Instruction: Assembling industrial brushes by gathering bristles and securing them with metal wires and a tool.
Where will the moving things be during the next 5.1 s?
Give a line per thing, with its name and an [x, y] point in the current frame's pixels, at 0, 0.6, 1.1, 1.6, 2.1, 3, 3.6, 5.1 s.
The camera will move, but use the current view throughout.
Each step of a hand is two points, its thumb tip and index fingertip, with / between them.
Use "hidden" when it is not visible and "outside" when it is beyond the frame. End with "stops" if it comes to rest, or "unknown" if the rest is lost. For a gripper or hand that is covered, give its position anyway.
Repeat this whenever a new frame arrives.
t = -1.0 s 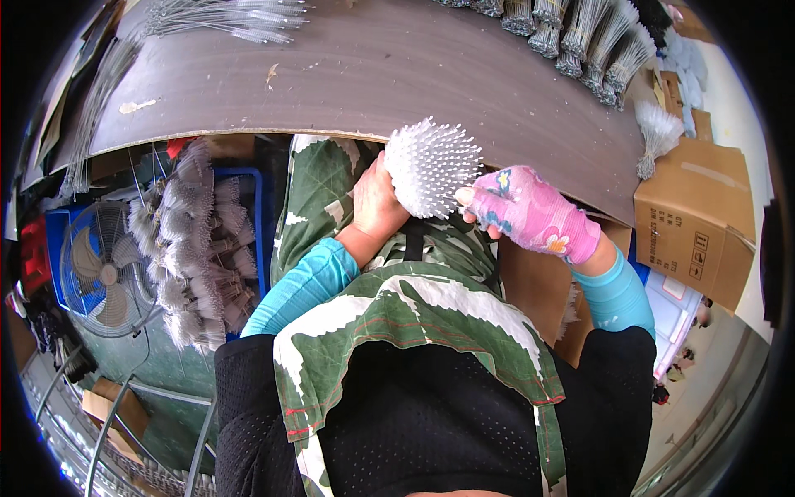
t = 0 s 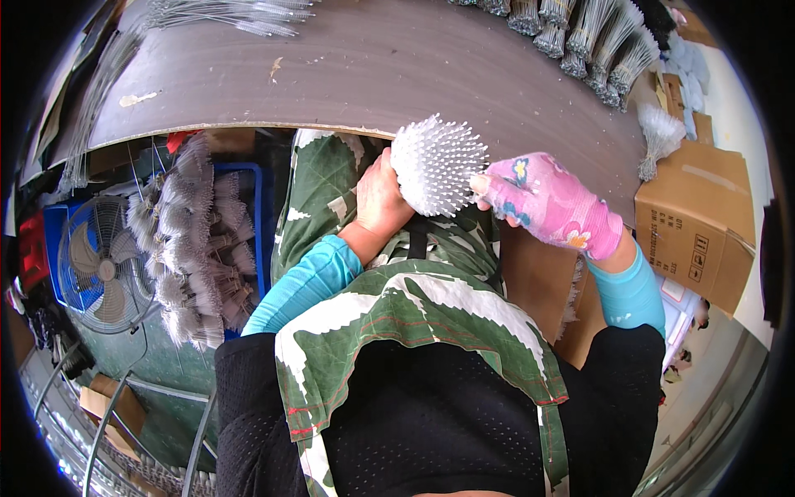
large bundle of white wire brushes: [437, 166] [438, 167] [438, 167] [438, 166] [449, 163] stops
right hand: [478, 183]/[490, 205] [463, 178]/[499, 191] [461, 175]/[494, 195] [460, 163]/[500, 180] [477, 132]/[494, 165] [469, 57]/[465, 60] [476, 57]/[473, 61] [476, 58]/[474, 63]

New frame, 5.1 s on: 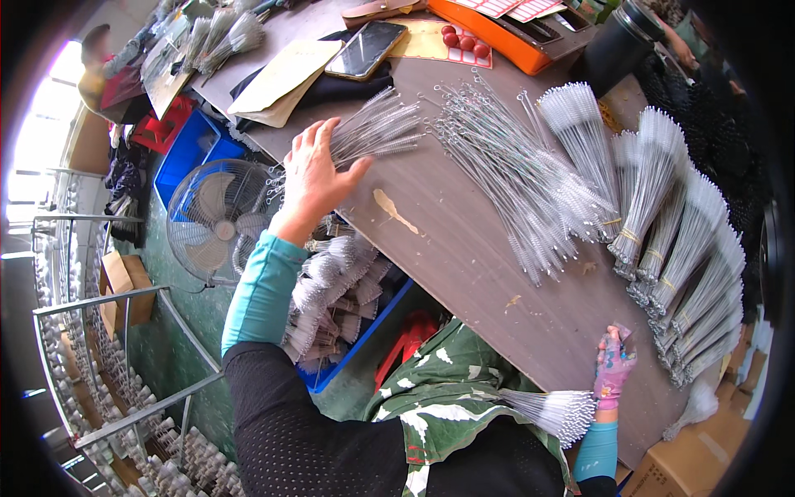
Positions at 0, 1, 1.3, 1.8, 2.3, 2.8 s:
small bunch of thin wire brushes: [353, 142] [368, 150] [462, 265] [531, 362] [532, 360] [542, 350]
left hand: [356, 155]/[336, 122] [344, 178]/[344, 162] [430, 299]/[425, 287] [502, 381]/[503, 365] [516, 383]/[513, 384] [532, 377]/[530, 371]
right hand: [614, 329]/[611, 328] [607, 335]/[622, 318] [626, 340]/[641, 321] [592, 370]/[592, 356] [599, 369]/[599, 353] [590, 373]/[589, 355]

